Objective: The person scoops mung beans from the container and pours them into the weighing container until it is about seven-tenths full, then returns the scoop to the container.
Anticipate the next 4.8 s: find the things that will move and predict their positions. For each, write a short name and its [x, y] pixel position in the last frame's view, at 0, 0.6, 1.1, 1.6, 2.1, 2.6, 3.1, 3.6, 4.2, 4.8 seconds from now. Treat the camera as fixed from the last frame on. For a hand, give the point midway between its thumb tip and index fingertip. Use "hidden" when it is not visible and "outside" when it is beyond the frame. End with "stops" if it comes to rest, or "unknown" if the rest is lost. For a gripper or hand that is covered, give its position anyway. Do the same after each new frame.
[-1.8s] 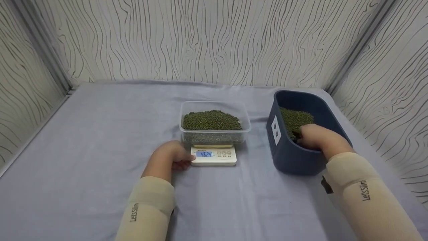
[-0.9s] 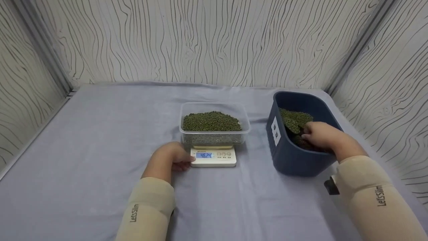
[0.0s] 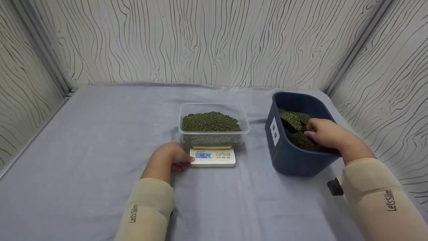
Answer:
black plastic scoop: [293, 123] [296, 121] [296, 115] [284, 108] [259, 109] [249, 114] [247, 116] [248, 117] [249, 111] [248, 106]
right hand: [310, 138] [317, 136] [318, 131] [305, 123] [280, 123] [270, 125] [268, 125] [267, 126] [269, 120] [270, 115]

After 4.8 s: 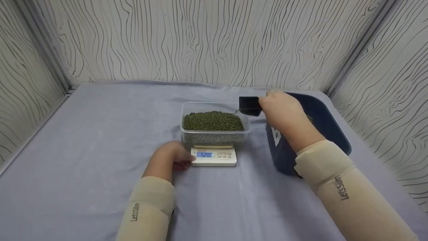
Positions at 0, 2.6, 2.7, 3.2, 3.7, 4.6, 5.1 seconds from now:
black plastic scoop: [250, 106] hidden hidden hidden [293, 137] [293, 128] [293, 122]

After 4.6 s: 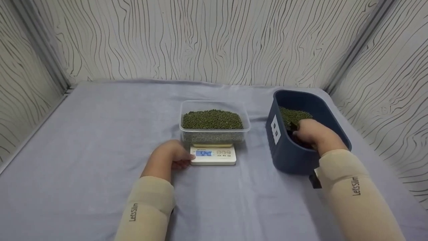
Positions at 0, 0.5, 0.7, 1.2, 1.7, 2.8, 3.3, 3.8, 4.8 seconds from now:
black plastic scoop: [292, 126] [293, 120] [293, 119] [298, 117] [299, 112] [242, 112] [224, 119] [220, 117] [216, 111]
right hand: [300, 140] [305, 135] [308, 134] [316, 134] [318, 129] [265, 126] [245, 129] [239, 127] [240, 117]

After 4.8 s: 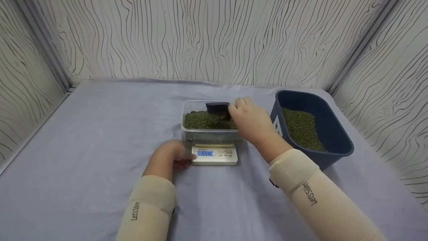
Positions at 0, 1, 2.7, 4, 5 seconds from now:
black plastic scoop: [218, 111] [251, 100] [304, 143] [298, 137] [296, 124]
right hand: [242, 117] [273, 111] [321, 150] [306, 147] [313, 137]

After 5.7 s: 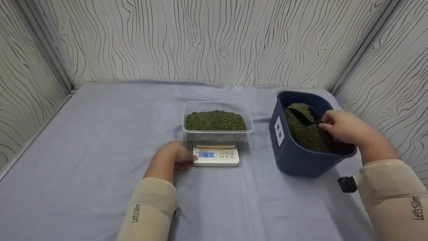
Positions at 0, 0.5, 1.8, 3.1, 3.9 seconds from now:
black plastic scoop: [302, 114] [289, 105] [248, 117] [229, 111] [253, 102]
right hand: [324, 132] [312, 122] [270, 126] [253, 114] [278, 110]

